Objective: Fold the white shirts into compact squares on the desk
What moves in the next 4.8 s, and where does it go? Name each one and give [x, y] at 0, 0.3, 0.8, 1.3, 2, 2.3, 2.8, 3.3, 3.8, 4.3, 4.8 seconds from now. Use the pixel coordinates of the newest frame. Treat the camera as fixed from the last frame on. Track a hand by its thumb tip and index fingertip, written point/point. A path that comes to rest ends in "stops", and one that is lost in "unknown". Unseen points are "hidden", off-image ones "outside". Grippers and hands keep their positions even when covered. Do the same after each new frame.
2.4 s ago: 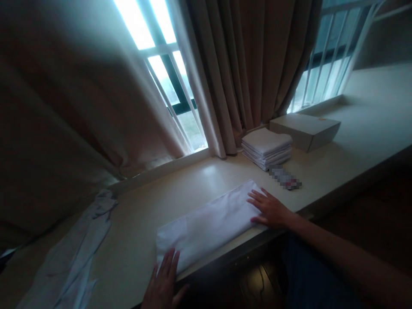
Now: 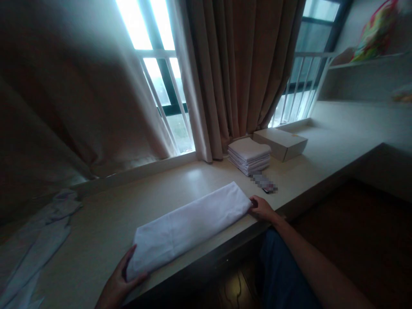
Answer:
left hand: [146, 268]/[135, 246] [145, 266]/[134, 247] [143, 263]/[134, 248] [138, 266]/[135, 251] [140, 265]/[138, 254] [137, 264]/[137, 253] [141, 267]/[135, 254] [239, 218]/[240, 202] [231, 207]/[235, 195] [237, 213]/[243, 199] [232, 219]/[229, 204]
right hand: [249, 210]/[248, 203] [248, 202]/[245, 201] [246, 202]/[243, 200] [246, 205]/[243, 199] [247, 202]/[244, 200] [246, 202]/[245, 201] [250, 205]/[245, 197] [249, 210]/[252, 195] [248, 209]/[252, 194] [250, 207]/[252, 196] [249, 201]/[251, 197]

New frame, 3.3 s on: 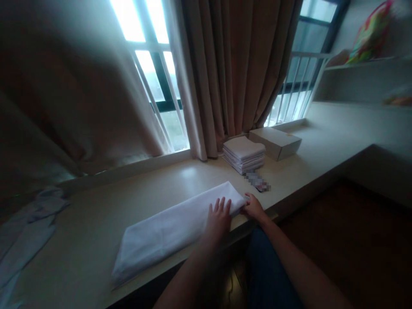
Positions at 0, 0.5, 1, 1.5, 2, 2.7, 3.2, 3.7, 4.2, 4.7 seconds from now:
white shirt: [182, 226] [186, 222] [187, 222] [185, 223] [187, 221] [181, 221] [186, 223] [191, 221] [191, 221] [185, 224]
left hand: [230, 217]/[232, 201] [223, 206]/[227, 194] [229, 212]/[235, 198] [224, 218]/[221, 203] [198, 219]/[196, 208] [234, 192]/[233, 183] [220, 205]/[214, 191] [175, 223]/[167, 212] [148, 258]/[141, 242] [201, 229]/[199, 215]
right hand: [242, 208]/[245, 193] [240, 208]/[245, 193] [242, 206]/[245, 195] [241, 200]/[243, 196] [241, 203]/[246, 198] [239, 204]/[241, 198] [240, 203]/[244, 197] [240, 204]/[245, 199] [238, 205]/[243, 199] [237, 200]/[241, 205]

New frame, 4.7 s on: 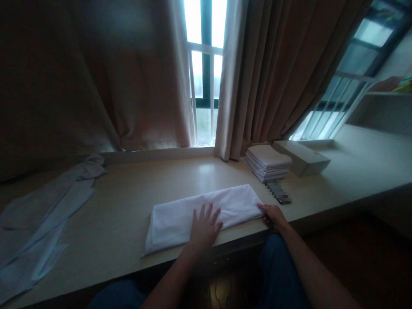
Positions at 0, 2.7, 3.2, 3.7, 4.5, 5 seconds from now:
white shirt: [205, 215] [181, 220] [187, 218] [185, 218] [198, 224] [202, 224]
right hand: [259, 204]/[262, 211] [210, 221]/[212, 211] [220, 227]/[221, 216] [221, 229]/[218, 219] [235, 244]/[225, 224] [221, 193]/[221, 199]

